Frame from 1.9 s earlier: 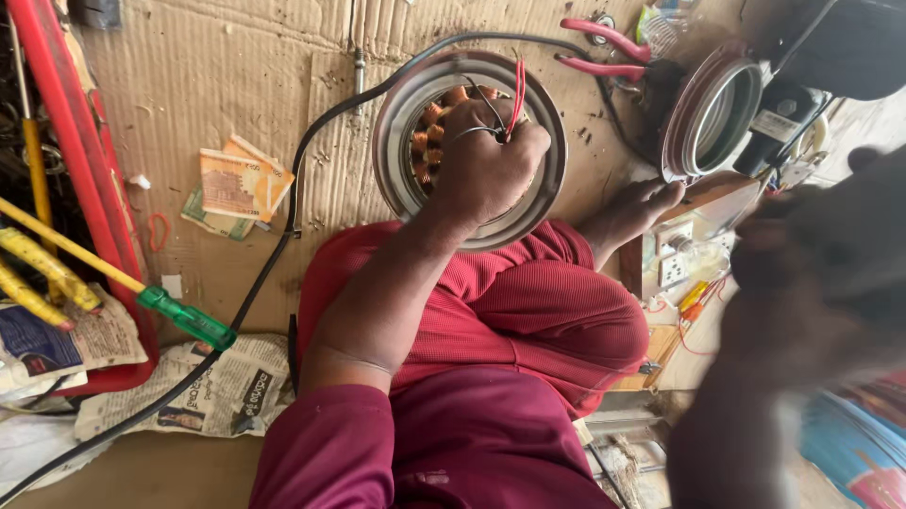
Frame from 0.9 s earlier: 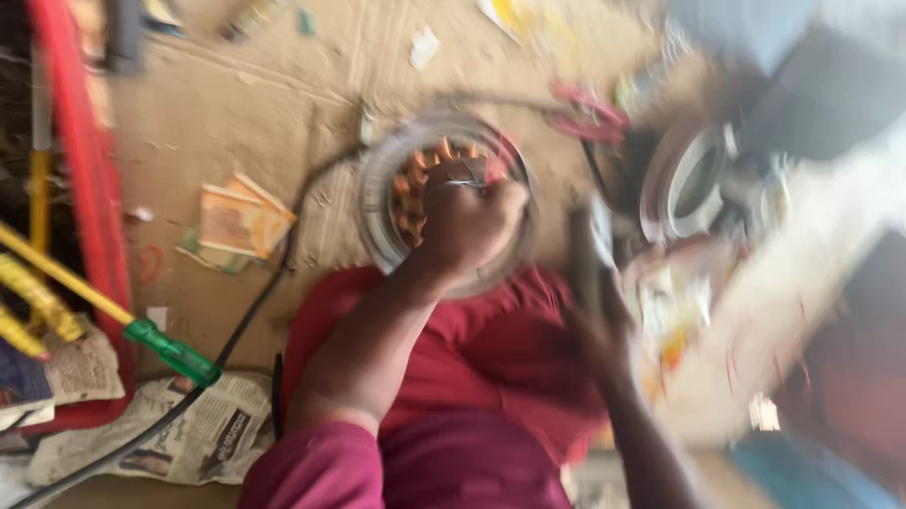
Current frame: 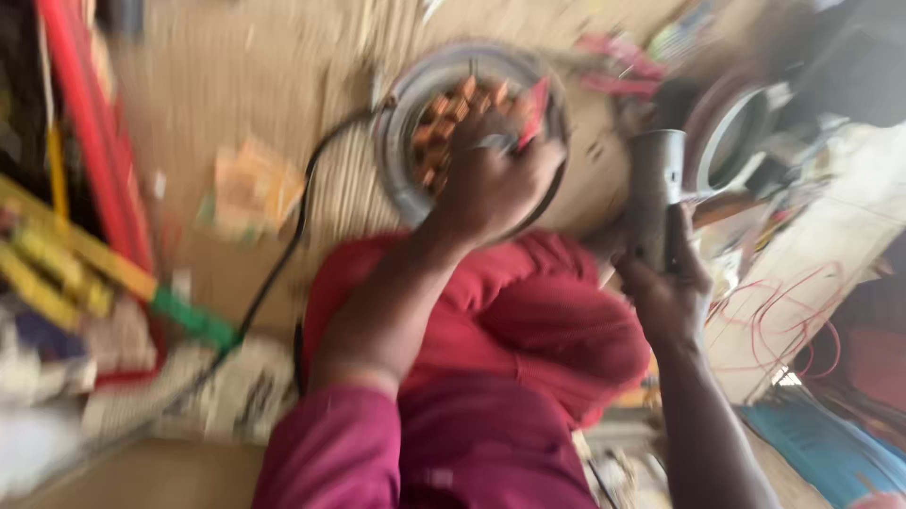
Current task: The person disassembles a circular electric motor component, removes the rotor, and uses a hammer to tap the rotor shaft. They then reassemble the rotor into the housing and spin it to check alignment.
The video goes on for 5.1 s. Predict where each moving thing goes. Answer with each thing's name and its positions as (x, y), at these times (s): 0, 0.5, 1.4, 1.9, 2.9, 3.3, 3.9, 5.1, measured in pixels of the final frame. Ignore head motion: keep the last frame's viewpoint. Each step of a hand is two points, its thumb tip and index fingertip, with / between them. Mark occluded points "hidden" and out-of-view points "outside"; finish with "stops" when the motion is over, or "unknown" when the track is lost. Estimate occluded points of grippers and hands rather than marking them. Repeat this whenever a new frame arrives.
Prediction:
copper-wound motor core with shaft: (453, 127) (469, 149) (409, 170) (480, 206) (478, 214) (476, 215) (468, 201) (477, 205)
dark metal pipe: (654, 198) (640, 158) (761, 277) (729, 421) (721, 390) (726, 386) (750, 391) (750, 391)
shallow ribbed motor cover: (470, 141) (484, 163) (457, 126) stops
left hand: (537, 146)/(526, 169) (546, 148)/(530, 176) (288, 109)/(292, 169) (397, 129)/(386, 174) (424, 141)/(412, 184) (424, 146)/(416, 186) (444, 146)/(448, 183) (438, 136)/(466, 157)
right hand: (625, 260)/(677, 212) (621, 246)/(677, 196) (711, 332)/(734, 301) (744, 402)/(741, 399) (744, 398)/(747, 394) (736, 393)/(742, 388) (552, 231)/(567, 188) (476, 248)/(501, 204)

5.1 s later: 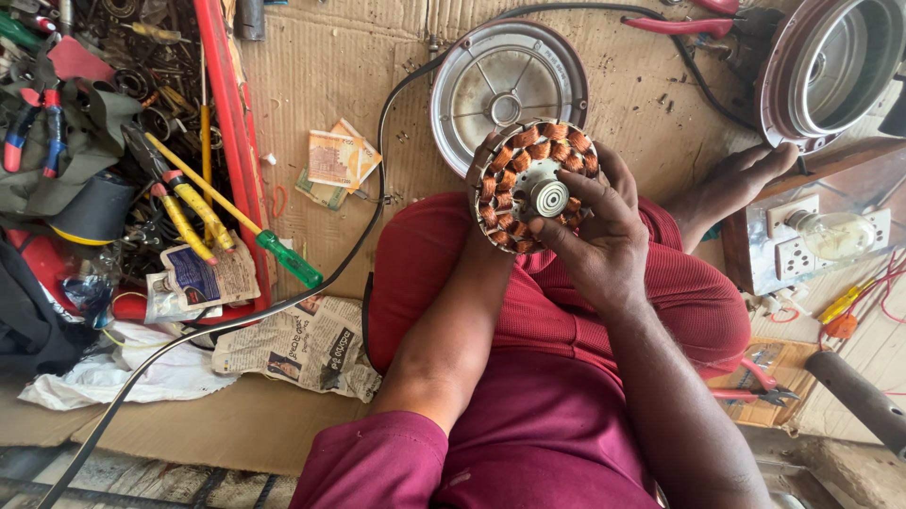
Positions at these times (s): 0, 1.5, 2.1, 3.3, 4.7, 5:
copper-wound motor core with shaft: (535, 187) (545, 195) (544, 216) (541, 216) (559, 247) (565, 250)
left hand: (499, 123)/(525, 140) (501, 131)/(534, 143) (508, 143)/(490, 182) (504, 139)/(487, 183) (512, 149)/(494, 192) (508, 138)/(527, 175)
right hand: (531, 228)/(557, 184) (616, 165)/(594, 147) (559, 179)/(572, 153) (599, 177)/(597, 153) (605, 248)/(594, 205) (621, 238)/(587, 219)

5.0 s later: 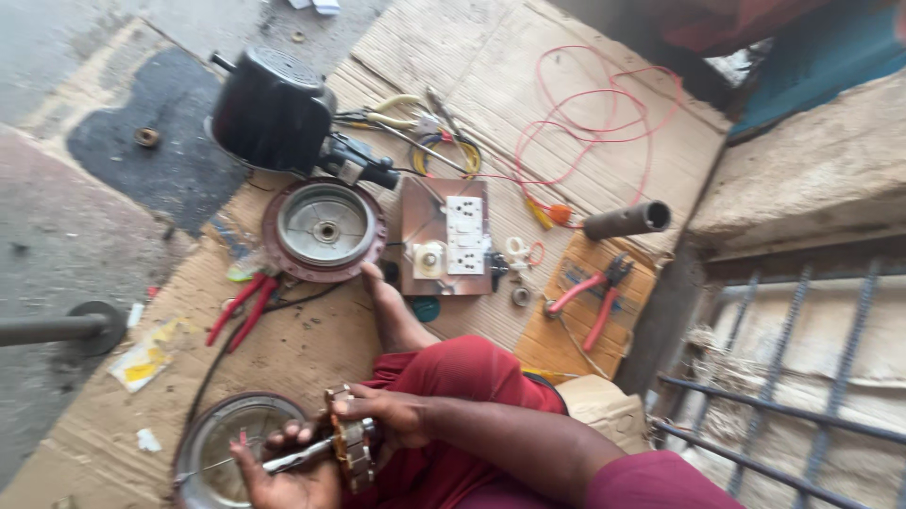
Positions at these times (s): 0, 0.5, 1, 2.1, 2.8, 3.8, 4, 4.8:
copper-wound motor core with shaft: (348, 437) (359, 429) (314, 449) (345, 407) (326, 433) (334, 448) (330, 444) (337, 458)
shallow ribbed motor cover: (243, 452) (243, 452) outside outside outside stops
left hand: (229, 458)/(269, 449) (207, 471)/(234, 447) (205, 486)/(208, 468) outside outside (218, 457)/(215, 457) (208, 455)/(203, 451) (199, 489)/(177, 493)
right hand: (338, 409)/(330, 409) (357, 377)/(336, 424) (319, 390)/(287, 453) (344, 360)/(313, 395) (332, 378)/(298, 425) (343, 376)/(298, 433) (339, 377)/(297, 436) (334, 403)/(311, 461)

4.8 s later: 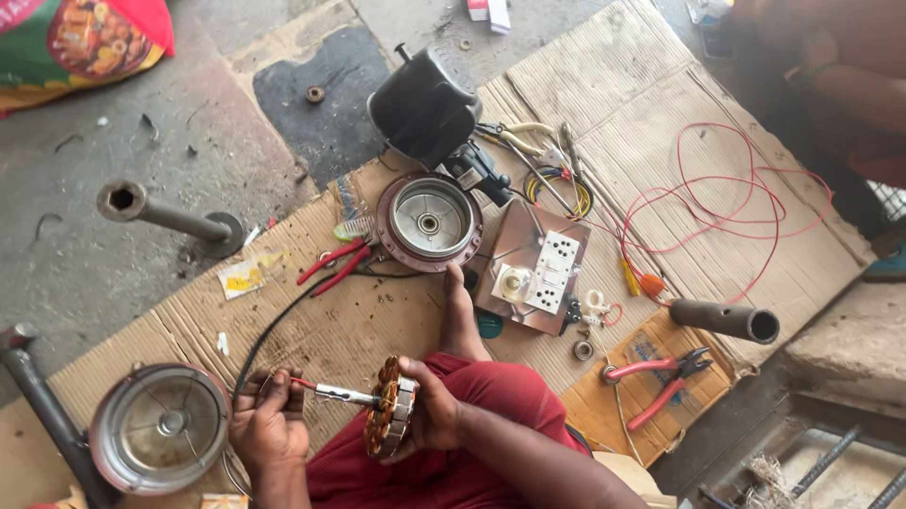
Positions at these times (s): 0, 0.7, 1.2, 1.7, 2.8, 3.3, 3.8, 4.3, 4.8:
copper-wound motor core with shaft: (391, 407) (383, 416) (389, 414) (398, 394) hidden (439, 352) (415, 359) stops
deep maroon motor housing: (429, 222) (429, 222) (429, 222) (429, 222) (447, 248) (393, 249) (206, 389) (287, 396) (325, 360)
left hand: (283, 376)/(268, 371) (308, 355)/(302, 349) (289, 360)/(280, 355) (353, 271)/(341, 264) (441, 278)/(429, 270) (370, 292)/(346, 264) (210, 441)/(180, 416) (292, 420)/(277, 412) (338, 380)/(317, 373)
right hand: (408, 358)/(369, 398) (393, 376)/(377, 406) (403, 371)/(395, 395) (431, 337)/(405, 346) (505, 285)/(460, 269) (504, 269)/(450, 264) (441, 315)/(398, 342) (463, 316)/(389, 348) (463, 316)/(399, 342)

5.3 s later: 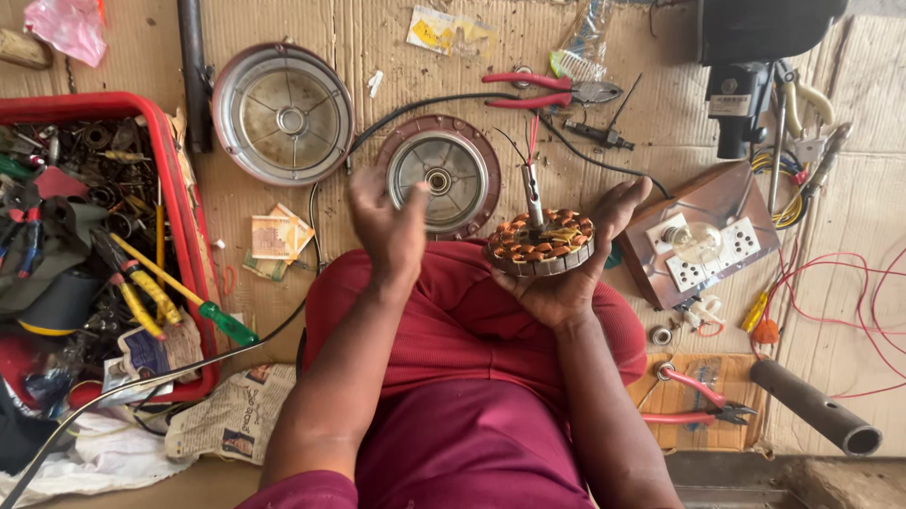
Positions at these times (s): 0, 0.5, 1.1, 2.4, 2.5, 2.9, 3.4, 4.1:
copper-wound motor core with shaft: (541, 240) (538, 249) (537, 247) (533, 242) (535, 243) (530, 244) (530, 247) (525, 251)
left hand: (431, 191)/(397, 173) (518, 245)/(504, 192) (520, 236)/(509, 204) (519, 221)/(494, 186) (513, 222)/(496, 185) (477, 185)/(478, 169) (500, 170)/(504, 175) (479, 149)/(482, 135)
right hand: (613, 234)/(530, 213) (605, 233)/(519, 213) (605, 233)/(519, 211) (586, 228)/(512, 212) (589, 229)/(513, 212) (598, 229)/(518, 212) stops

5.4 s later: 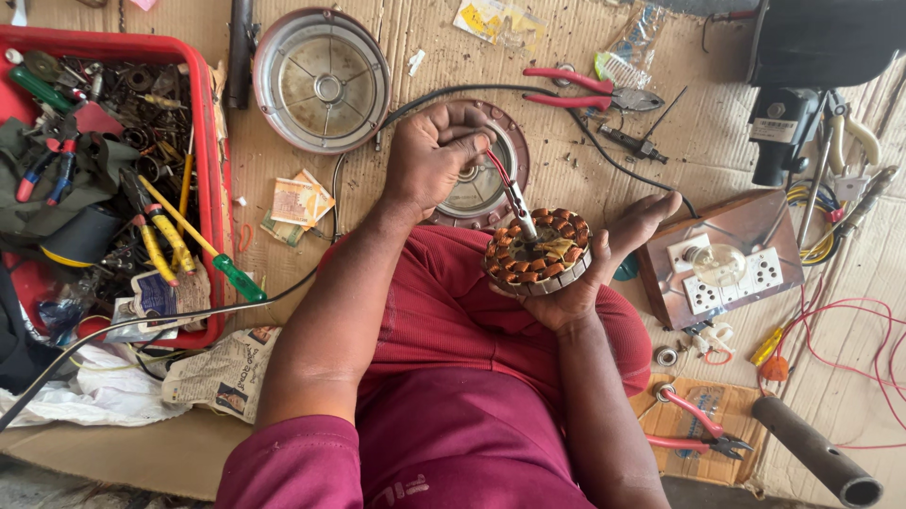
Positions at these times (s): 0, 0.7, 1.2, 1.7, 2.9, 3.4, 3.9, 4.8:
copper-wound motor core with shaft: (538, 250) (534, 249) (529, 247) (535, 247) (576, 235) (597, 238) (595, 240) (583, 226)
deep maroon motor housing: (470, 163) (470, 163) (470, 163) (460, 163) (464, 181) (475, 198) (461, 203) (461, 203)
left hand: (483, 137)/(480, 120) (489, 122)/(475, 111) (486, 114)/(449, 109) (410, 163)/(373, 169) (448, 187)/(424, 158) (454, 194)/(420, 172) (540, 186)/(557, 170) (495, 193)/(506, 190)
right hand: (612, 235)/(527, 213) (609, 235)/(524, 213) (604, 234)/(522, 213) (608, 232)/(525, 211) (646, 235)/(591, 197) (659, 240)/(639, 185) (653, 238)/(621, 190) (593, 190)/(603, 186)

